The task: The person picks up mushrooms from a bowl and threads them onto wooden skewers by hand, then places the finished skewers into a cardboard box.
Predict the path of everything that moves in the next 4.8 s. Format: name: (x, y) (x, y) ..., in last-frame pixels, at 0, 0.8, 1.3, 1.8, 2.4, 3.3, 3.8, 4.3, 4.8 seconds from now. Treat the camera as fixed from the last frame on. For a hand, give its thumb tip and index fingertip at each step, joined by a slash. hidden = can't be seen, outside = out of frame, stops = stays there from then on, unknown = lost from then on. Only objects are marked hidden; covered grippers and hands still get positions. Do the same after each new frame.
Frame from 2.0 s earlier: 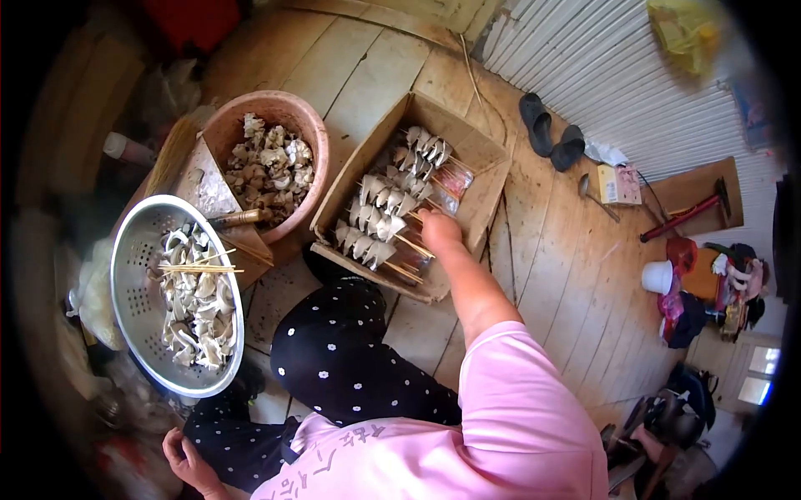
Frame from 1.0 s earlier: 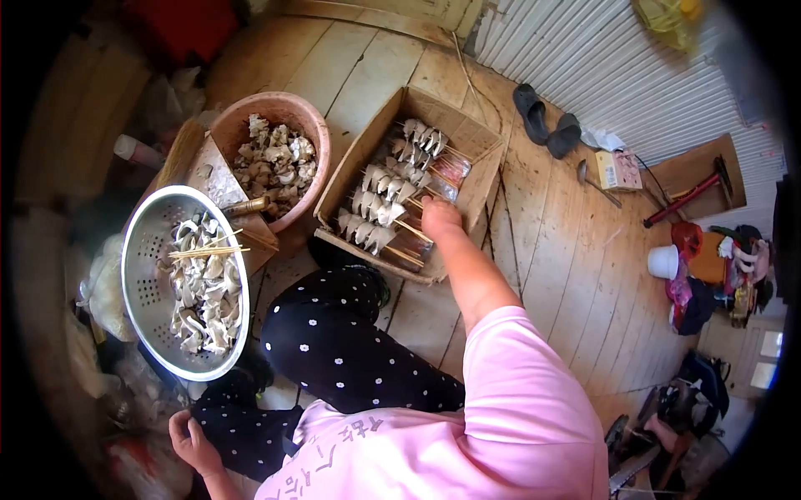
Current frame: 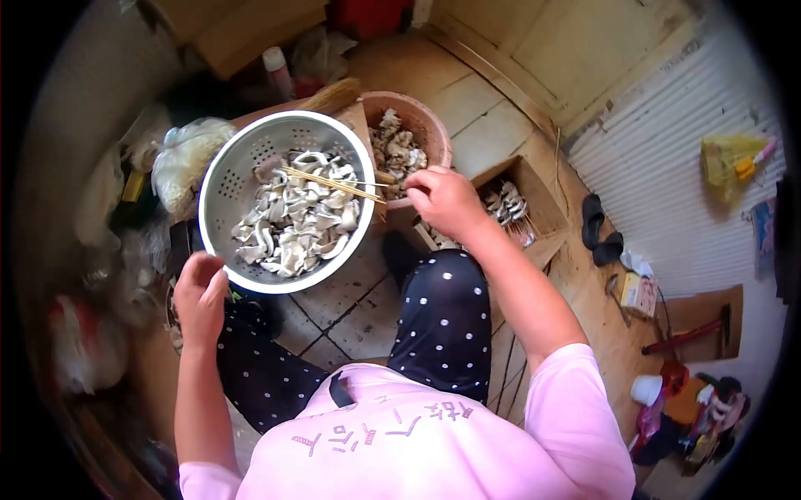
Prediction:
wooden skewer: hidden (312, 179) (306, 173) (263, 181) (251, 191) (259, 190) (244, 195) (249, 181) (250, 181)
oyster mushroom piece: hidden hidden hidden (233, 195) (209, 178) (214, 175) (273, 191) (276, 185) (279, 185)
left hand: (221, 270)/(221, 264) (270, 220)/(268, 212) (312, 232)/(310, 216) (232, 191)/(233, 187) (194, 182)/(212, 179) (205, 181)/(214, 180) (265, 194)/(273, 199) (283, 251)/(279, 245) (257, 212)/(262, 207)
right hand: (414, 190)/(414, 185) (351, 189)/(351, 184) (341, 184)/(347, 182) (314, 198)/(311, 196) (305, 202)/(301, 201) (306, 201)/(304, 201) (291, 204)/(290, 205) (294, 194)/(295, 193) (297, 195)/(296, 194)

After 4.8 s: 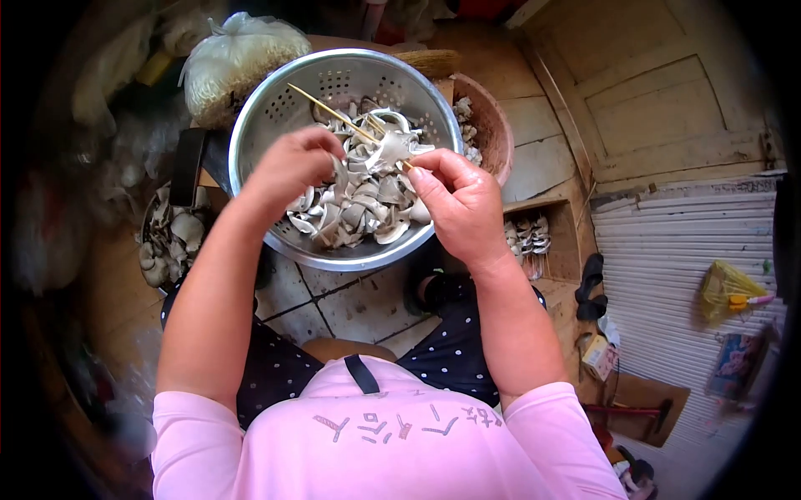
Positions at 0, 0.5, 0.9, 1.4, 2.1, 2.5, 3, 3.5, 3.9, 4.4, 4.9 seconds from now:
wooden skewer: (352, 126) (337, 137) (340, 136) (345, 138) (336, 144) (346, 131) (343, 135) (335, 138) (337, 139) (334, 141) (339, 134)
oyster mushroom piece: (392, 150) (382, 159) (382, 157) (386, 160) (376, 161) (384, 154) (382, 157) stops
oyster mushroom piece: (338, 169) (285, 105) (271, 93) (289, 95) (354, 142) (359, 136) (359, 136) (351, 140) (353, 141) (350, 143) (354, 138)
oyster mushroom piece: hidden hidden hidden hidden hidden hidden (322, 164) (272, 96) (285, 94) (330, 125) (331, 120)
left hand: (328, 163)/(336, 159) (259, 97)/(280, 95) (258, 94)/(262, 91) (273, 95)/(268, 94) (345, 143)/(338, 139) (328, 198)/(322, 192) (319, 164)/(316, 161) (259, 101)/(269, 100) (268, 100)/(279, 101) (317, 123)/(323, 129) (320, 227)/(311, 222)
right hand: (414, 176)/(409, 172) (407, 184)/(401, 178) (409, 182)/(403, 178) (410, 184)/(407, 179) (399, 183)/(394, 180) (407, 174)/(404, 170) (407, 180)/(403, 176) (401, 183)/(398, 176) stops

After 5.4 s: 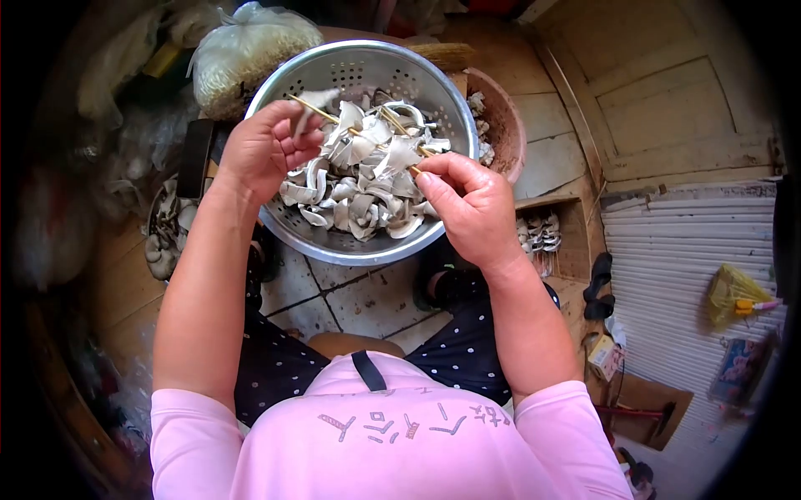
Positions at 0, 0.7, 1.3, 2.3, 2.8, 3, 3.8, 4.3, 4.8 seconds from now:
oyster mushroom piece: (314, 106) (281, 86) (289, 86) (336, 106) (328, 112) (328, 116) (321, 121) (325, 116) (325, 115)
oyster mushroom piece: hidden hidden hidden hidden hidden (315, 167) (298, 101) (289, 84) (299, 85)
left hand: (301, 106)/(308, 114) (264, 91)/(274, 96) (274, 93)/(280, 95) (310, 106)/(316, 113) (297, 191)/(300, 189) (311, 174)/(303, 167) (281, 96)/(300, 99) (272, 90)/(288, 87) (282, 95)/(292, 94)

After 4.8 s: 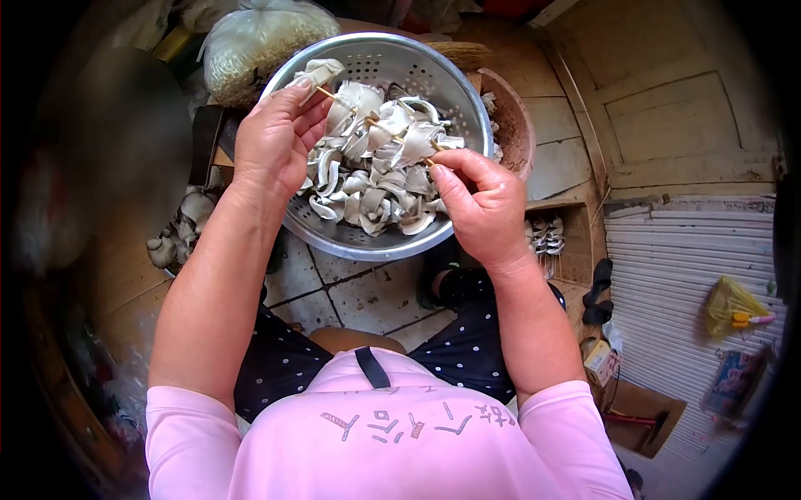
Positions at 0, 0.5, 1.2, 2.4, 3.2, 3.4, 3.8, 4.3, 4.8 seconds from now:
wooden skewer: (370, 121) (369, 123) (371, 125) (368, 123) (381, 115) (445, 86) (450, 102) (439, 117) (438, 120)
oyster mushroom piece: (416, 144) (412, 145) (409, 155) (409, 150) (421, 142) (476, 119) (476, 129) (463, 134) hidden
oyster mushroom piece: (389, 122) (388, 123) (389, 130) (392, 127) (400, 124) (462, 100) (462, 113) (449, 124) hidden
oyster mushroom piece: (365, 102) (366, 104) (372, 106) (369, 103) (381, 100) (449, 78) (449, 98) hidden hidden
oyster mushroom piece: (347, 105) (347, 108) (357, 105) (350, 103) (365, 98) (433, 68) (436, 90) hidden hidden
oyster mushroom piece: (319, 74) (333, 81) (335, 80) (329, 82) (342, 76) (424, 44) (427, 74) hidden hidden
left hand: (302, 82)/(312, 82) (319, 94)/(328, 96) (350, 99)/(338, 82) (379, 118)/(367, 103) (357, 97)/(352, 93) (332, 82)/(336, 85) (338, 88)/(338, 85) (354, 97)/(351, 92) (352, 97)/(346, 90)
right hand: (438, 172)/(435, 163) (432, 170)/(431, 163) (427, 183)/(422, 178) (429, 175)/(424, 169) (446, 167)/(440, 162) (490, 146)/(485, 143) (491, 146)/(488, 143) (477, 145)/(476, 144) (461, 167)/(465, 165)

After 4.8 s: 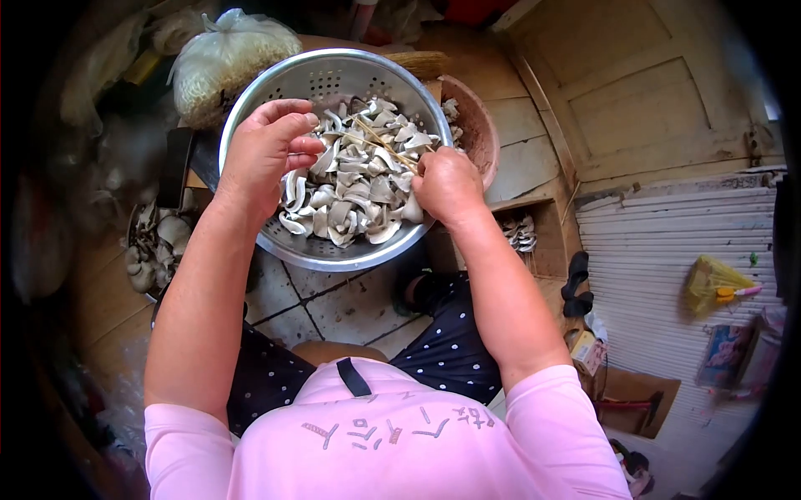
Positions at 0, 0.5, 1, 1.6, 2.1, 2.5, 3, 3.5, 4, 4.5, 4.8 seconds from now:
wooden skewer: (387, 146) (388, 143) (368, 137) (379, 145) (374, 149) (373, 149) (362, 151) (373, 131) (368, 143) (353, 142) (351, 147)
oyster mushroom piece: hidden hidden (356, 151) (309, 105) (280, 94) (285, 93) (353, 145) (395, 156) (393, 166) (383, 166) (383, 169)
oyster mushroom piece: hidden hidden hidden hidden hidden hidden hidden hidden (329, 183) (283, 107) (264, 102)
left hand: (310, 115)/(306, 108) (352, 215)/(351, 200) (357, 155)/(360, 163) (286, 102)/(311, 107) (265, 94)/(282, 93) (269, 91)/(283, 92) (345, 145)/(345, 148) (350, 200)/(339, 193) (321, 180)/(319, 168) (270, 101)/(278, 86) (254, 93)/(257, 89)
right hand: (422, 174)/(426, 172) (425, 173)/(428, 177) (422, 178)/(421, 175) (412, 178)/(401, 177) (418, 187)/(403, 184) (415, 188)/(402, 181) (411, 186)/(401, 181) (417, 171)/(407, 166) (411, 182)/(404, 177) (403, 186)/(397, 178) (405, 187)/(396, 178)

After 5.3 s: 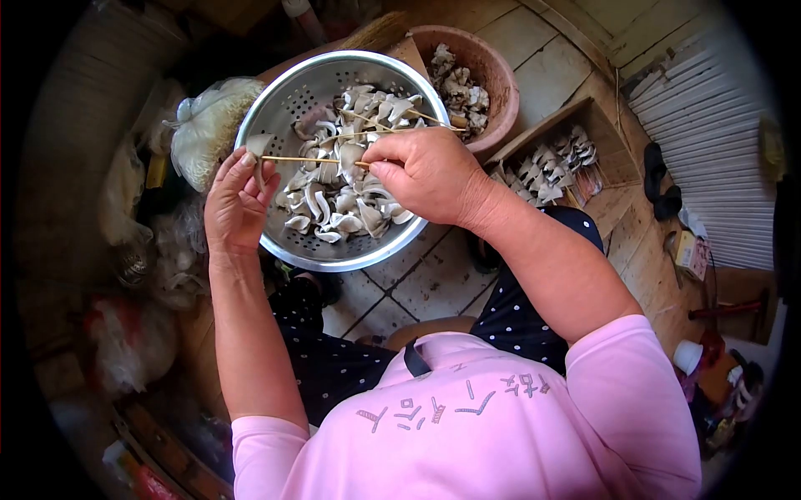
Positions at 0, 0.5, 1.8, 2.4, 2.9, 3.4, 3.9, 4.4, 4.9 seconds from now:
wooden skewer: (314, 160) (305, 145) (300, 161) (318, 161) (302, 166) (305, 157) (306, 161) (302, 170) (302, 162)
oyster mushroom piece: (258, 151) (322, 151) (317, 163) (332, 160) (319, 166) stops
oyster mushroom piece: hidden hidden (239, 152) (268, 151) (301, 158) (302, 151) (305, 155) stops
oyster mushroom piece: hidden hidden hidden hidden hidden hidden hidden (286, 164) (253, 153)
left hand: (248, 158)/(245, 148) (297, 158)/(299, 151) (226, 161)/(240, 153) (262, 158)/(269, 155) (294, 160)/(303, 161) (341, 220)/(336, 210) (317, 194)/(322, 190) (288, 168)/(289, 160) (242, 159)/(246, 146)

